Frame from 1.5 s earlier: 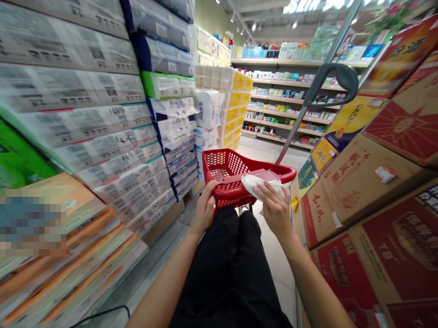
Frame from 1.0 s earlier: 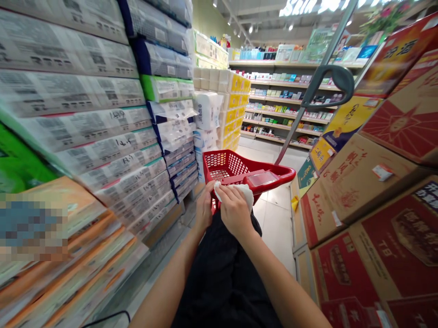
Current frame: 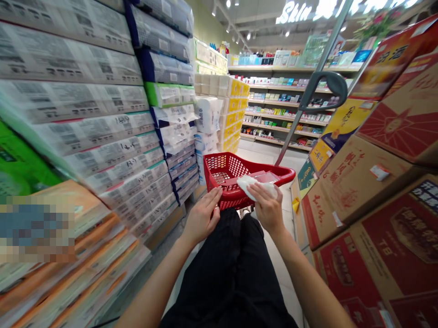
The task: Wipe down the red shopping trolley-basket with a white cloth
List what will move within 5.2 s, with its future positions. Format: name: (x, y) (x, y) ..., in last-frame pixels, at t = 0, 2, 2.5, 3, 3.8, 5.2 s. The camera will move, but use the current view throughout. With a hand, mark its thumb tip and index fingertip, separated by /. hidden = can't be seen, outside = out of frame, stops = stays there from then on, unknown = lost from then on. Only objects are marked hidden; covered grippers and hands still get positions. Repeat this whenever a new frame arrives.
white cloth: (256, 187) (238, 206) (240, 207) (238, 207) (254, 187) (260, 186)
left hand: (218, 208)/(226, 190) (227, 204)/(225, 190) (227, 204)/(226, 189) (226, 203)/(225, 190) stops
right hand: (256, 198)/(245, 188) outside unknown

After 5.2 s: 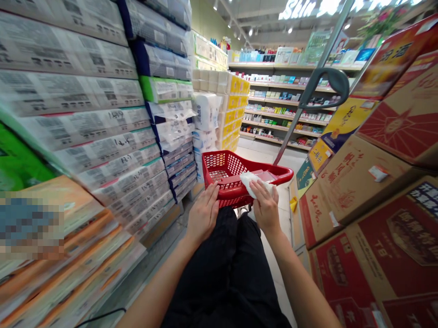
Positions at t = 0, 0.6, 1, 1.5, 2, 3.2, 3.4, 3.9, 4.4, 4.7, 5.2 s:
white cloth: (256, 185) (249, 187) (233, 192) (248, 188) (253, 185) (243, 189) (255, 186) (248, 187) (234, 191) (263, 185) (252, 185)
left hand: (217, 204)/(222, 186) (219, 212)/(222, 192) (219, 212)/(221, 192) (219, 212)/(221, 192) (219, 212)/(221, 192) (219, 212)/(221, 192) (219, 212)/(221, 192) (219, 212)/(221, 191) (210, 210)/(211, 191) (213, 205)/(216, 185) (227, 206)/(230, 188)
right hand: (257, 198)/(248, 183) (249, 200)/(239, 187) (226, 203)/(217, 189) (243, 198)/(234, 185) (252, 197)/(241, 185) (243, 201)/(232, 188) (252, 197)/(243, 184) (246, 199)/(235, 187) (232, 203)/(221, 190) (263, 192)/(254, 179) (257, 190)/(245, 180)

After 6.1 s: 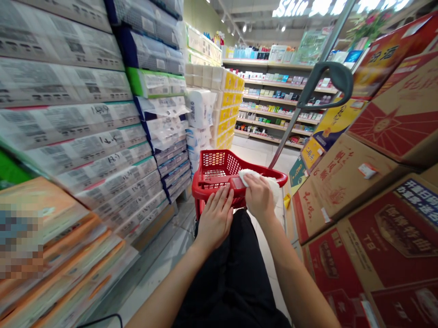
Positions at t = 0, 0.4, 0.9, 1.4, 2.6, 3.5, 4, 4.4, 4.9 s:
white cloth: (263, 184) (267, 194) (252, 186) (248, 186) (251, 187) (236, 187) (257, 189) (254, 190) (227, 191)
right hand: (250, 186)/(241, 176) (266, 184)/(255, 175) (253, 188)/(241, 180) (239, 192)/(229, 180) (240, 191)/(232, 179) (222, 189)/(215, 178) (246, 194)/(240, 180) (249, 205)/(247, 189) (219, 210)/(217, 195)

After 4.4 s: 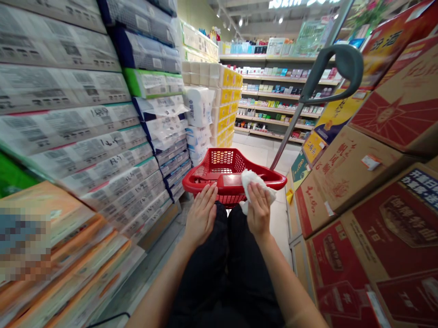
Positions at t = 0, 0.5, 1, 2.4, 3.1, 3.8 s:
white cloth: (256, 186) (229, 188) (247, 188) (260, 188) (268, 186) (267, 187)
right hand: (251, 201)/(248, 185) (221, 207)/(219, 192) (239, 206)/(242, 192) (253, 199)/(256, 183) (261, 198)/(262, 183) (260, 202)/(261, 188)

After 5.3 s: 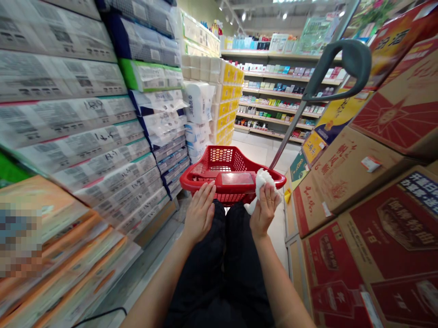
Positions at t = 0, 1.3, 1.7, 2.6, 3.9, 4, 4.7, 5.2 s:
white cloth: (264, 187) (257, 187) (234, 189) (252, 192) (270, 201) (265, 189) (270, 203) (256, 193)
left hand: (212, 205)/(217, 186) (212, 205)/(217, 186) (212, 205)/(216, 186) (233, 202)/(238, 184) stops
right hand: (258, 201)/(261, 187) (252, 201)/(249, 186) (225, 202)/(223, 186) (256, 203)/(245, 192) (271, 191)/(259, 183) (268, 194)/(257, 182) (274, 191)/(262, 184) (245, 200)/(237, 186)

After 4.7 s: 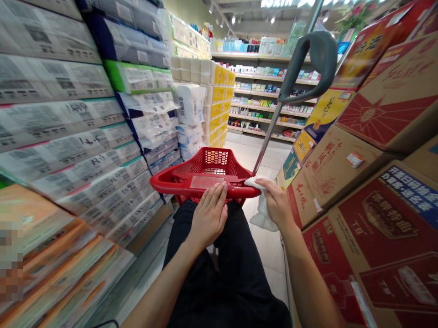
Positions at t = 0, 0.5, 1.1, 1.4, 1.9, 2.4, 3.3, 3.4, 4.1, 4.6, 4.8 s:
white cloth: (262, 201) (248, 192) (268, 199) (266, 191) (258, 200) (257, 188) (257, 199) (263, 193) (264, 200) (254, 193) (250, 190)
right hand: (266, 190)/(254, 183) (238, 200)/(229, 187) (266, 185)/(255, 181) (249, 194)/(240, 184) (262, 191)/(250, 183) (245, 193)/(239, 184) (262, 189)/(251, 180) (248, 197)/(239, 184) (266, 185)/(254, 179) (240, 200)/(231, 183) (242, 201)/(230, 188)

